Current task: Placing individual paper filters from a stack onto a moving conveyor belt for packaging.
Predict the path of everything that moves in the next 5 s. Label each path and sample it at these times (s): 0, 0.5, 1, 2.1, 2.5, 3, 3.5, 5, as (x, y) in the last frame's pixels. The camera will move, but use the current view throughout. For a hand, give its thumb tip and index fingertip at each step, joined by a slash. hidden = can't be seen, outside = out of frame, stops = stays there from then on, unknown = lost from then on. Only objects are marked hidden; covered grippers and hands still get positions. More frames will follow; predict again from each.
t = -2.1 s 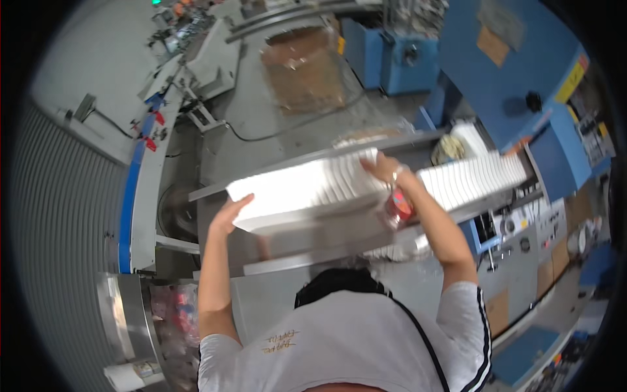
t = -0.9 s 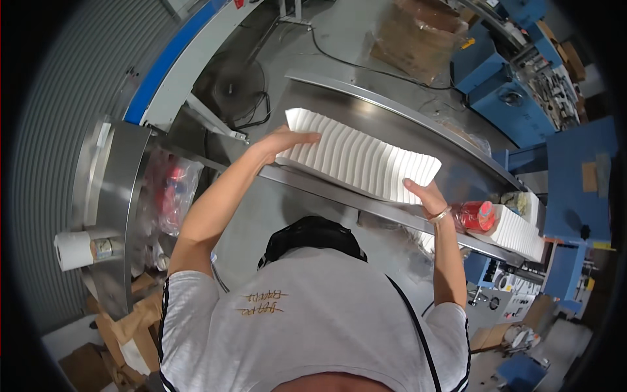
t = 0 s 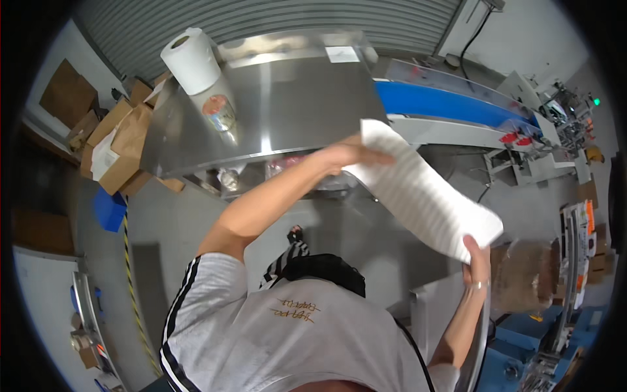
long stack of white paper filters: (423, 194) (298, 109) (303, 106) (310, 97) (314, 90) (314, 92) (313, 88) (297, 92)
white folded paper filter: hidden hidden hidden hidden (384, 79) (404, 97) (452, 88) (452, 88)
white folded paper filter: hidden hidden hidden hidden hidden hidden (392, 70) (484, 81)
left hand: (392, 163)/(390, 148) (259, 94)/(251, 104) (348, 135)/(328, 101) (368, 108)/(363, 91) (366, 111)/(369, 98) (359, 109)/(357, 96) (361, 108)/(358, 94) (346, 108)/(348, 96)
right hand: (466, 236)/(474, 220) (348, 99)/(349, 97) (365, 113)/(360, 111) (371, 106)/(364, 102) (376, 106)/(369, 91) (406, 93)/(410, 99) (372, 107)/(367, 98) (371, 108)/(364, 92)

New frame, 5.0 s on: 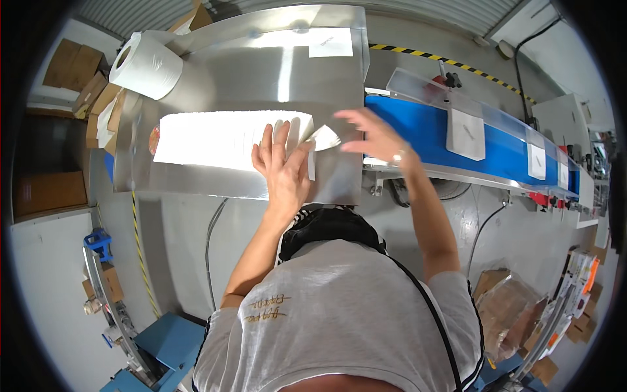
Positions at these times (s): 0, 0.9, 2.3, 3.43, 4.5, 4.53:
long stack of white paper filters: (230, 140) (229, 136) (218, 138) (211, 138) stops
white folded paper filter: (323, 140) (478, 140) (478, 140) hidden hidden hidden
white folded paper filter: hidden (310, 137) (520, 157) (520, 157) hidden hidden
white folded paper filter: hidden hidden hidden (281, 141) (491, 148) (491, 148)
white folded paper filter: hidden hidden hidden hidden (332, 127) (351, 123)
left hand: (302, 157)/(306, 141) (291, 154)/(289, 136) (274, 157)/(276, 141) (275, 154)/(267, 135) (252, 151)/(245, 133) (252, 151)/(247, 134)
right hand: (349, 145)/(346, 118) (325, 141)/(321, 121) (389, 123)/(399, 103) (300, 143)/(299, 125) (368, 112)/(373, 115) (383, 109)/(388, 115)

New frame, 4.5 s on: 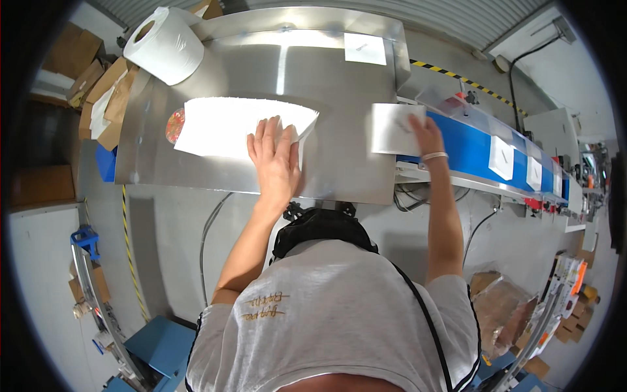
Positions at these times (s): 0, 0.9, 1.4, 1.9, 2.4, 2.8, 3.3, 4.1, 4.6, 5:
long stack of white paper filters: (245, 128) (240, 126) (236, 125) (235, 126) (231, 126) (231, 125) (224, 126) stops
white folded paper filter: (398, 128) (537, 173) (537, 173) (537, 173) (537, 173) hidden hidden hidden hidden hidden
white folded paper filter: hidden (405, 130) (483, 146) (483, 146) (483, 146) (483, 146) (483, 146) hidden hidden hidden
white folded paper filter: hidden hidden (307, 128) (428, 132) (483, 147) (483, 147) (483, 147) (483, 147) hidden hidden
white folded paper filter: hidden hidden hidden hidden (298, 125) (429, 131) (528, 166) (528, 166) (528, 166) hidden
white folded paper filter: hidden hidden hidden hidden hidden hidden (256, 137) (497, 149) stops
white folded paper filter: hidden hidden hidden hidden hidden hidden hidden (248, 127) (420, 127) (485, 139)
left hand: (292, 146)/(290, 127) (286, 142)/(285, 126) (291, 147)/(292, 131) (276, 141)/(277, 127) (277, 140)/(264, 119) (272, 141)/(271, 125) (272, 139)/(259, 115) (265, 143)/(269, 126) (248, 137)/(248, 122) (248, 138)/(252, 124)
right hand: (409, 117)/(411, 122) (417, 122)/(422, 121) (312, 145)/(308, 123) (435, 124)/(448, 125) (326, 124)/(328, 116) (437, 126)/(460, 123) (309, 130)/(310, 119) (295, 136)/(289, 109) (422, 129)/(436, 122) (311, 126)/(311, 101)

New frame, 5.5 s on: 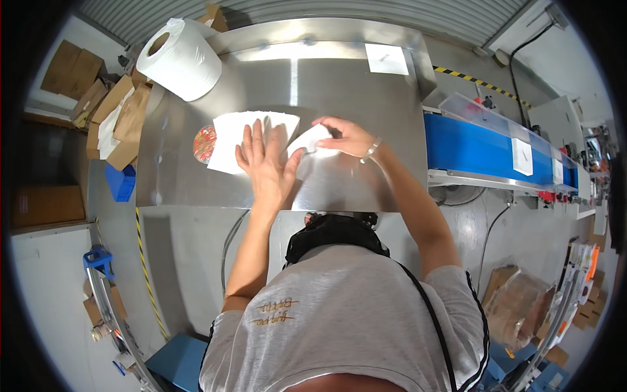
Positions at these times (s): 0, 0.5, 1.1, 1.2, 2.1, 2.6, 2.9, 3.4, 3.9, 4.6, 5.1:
long stack of white paper filters: (251, 141) (251, 143) (249, 141) (247, 144) (244, 140) (245, 142) (238, 139) (239, 144) (234, 139) (244, 137) (232, 134)
white folded paper filter: (312, 142) (453, 140) (513, 153) (513, 153) (513, 153) hidden hidden hidden hidden hidden hidden
white folded paper filter: hidden hidden (342, 136) (369, 135) (521, 151) (521, 151) (521, 151) (521, 151) hidden hidden hidden
white folded paper filter: hidden hidden hidden hidden (327, 136) (459, 133) (540, 154) (540, 154) (540, 154) (540, 154) hidden
white folded paper filter: hidden hidden hidden hidden hidden hidden (274, 130) (402, 132) (531, 156) stops
white folded paper filter: hidden hidden hidden hidden hidden hidden hidden hidden (264, 132) (439, 135) (470, 137)
left hand: (297, 151)/(279, 130) (277, 149)/(277, 134) (275, 147)/(260, 128) (263, 149)/(258, 135) (267, 144)/(253, 126) (260, 148)/(260, 132) (263, 150)/(268, 138) (242, 150)/(240, 133) (249, 151)/(254, 137) (240, 147)/(238, 132) (244, 153)/(250, 143)
right hand: (320, 143)/(317, 127) (455, 132)/(470, 131) (333, 126)/(332, 121) (375, 122)/(376, 119) (324, 128)/(322, 118) (446, 120)/(464, 107) (290, 145)/(284, 121) (414, 123)/(416, 121) (313, 140)/(307, 117) (452, 125)/(453, 126) (287, 145)/(280, 122)

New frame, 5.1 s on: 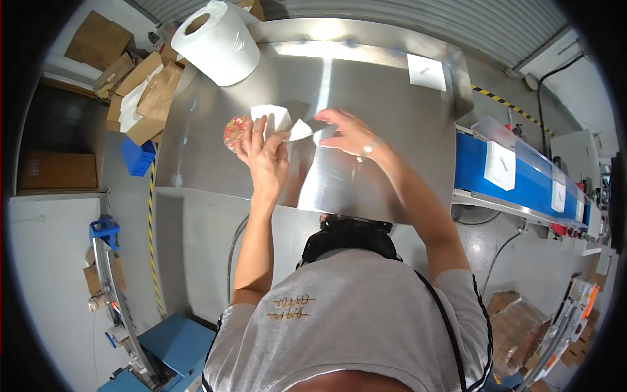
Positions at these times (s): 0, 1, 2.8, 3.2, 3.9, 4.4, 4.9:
long stack of white paper filters: (269, 125) (405, 173) hidden hidden hidden hidden hidden
white folded paper filter: (299, 131) (549, 192) hidden hidden hidden hidden hidden
white folded paper filter: hidden (500, 168) (581, 216) (581, 216) hidden hidden hidden
white folded paper filter: hidden hidden (539, 226) (560, 216) (571, 255) stops
left hand: (279, 146)/(287, 137) (392, 178)/(390, 162) (446, 188)/(450, 176) (437, 180)/(437, 164) (403, 162)/(404, 164) (421, 173)/(421, 171) (417, 182)/(421, 178)
right hand: (322, 144)/(318, 120) (498, 159)/(499, 157) (460, 199)/(465, 172) (492, 164)/(488, 162) (396, 252)/(393, 256) (363, 262)/(362, 263) (337, 296)/(335, 293)

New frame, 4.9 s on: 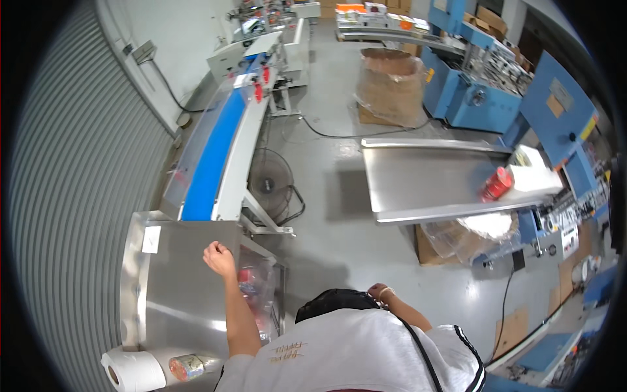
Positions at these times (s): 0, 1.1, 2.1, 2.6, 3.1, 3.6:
red can: (497, 184) (497, 184) (493, 181) (476, 157) (470, 160) (470, 160)
left hand: (220, 247)/(218, 243) (449, 269)/(446, 268) (486, 197)/(489, 171) (471, 168)/(472, 148) (493, 204)/(487, 191) (500, 200)/(491, 179)
right hand: (368, 291)/(368, 292) (424, 330)/(423, 331) (496, 194)/(499, 180) (499, 193)/(498, 182) (505, 195)/(506, 181) (505, 166)/(504, 170)

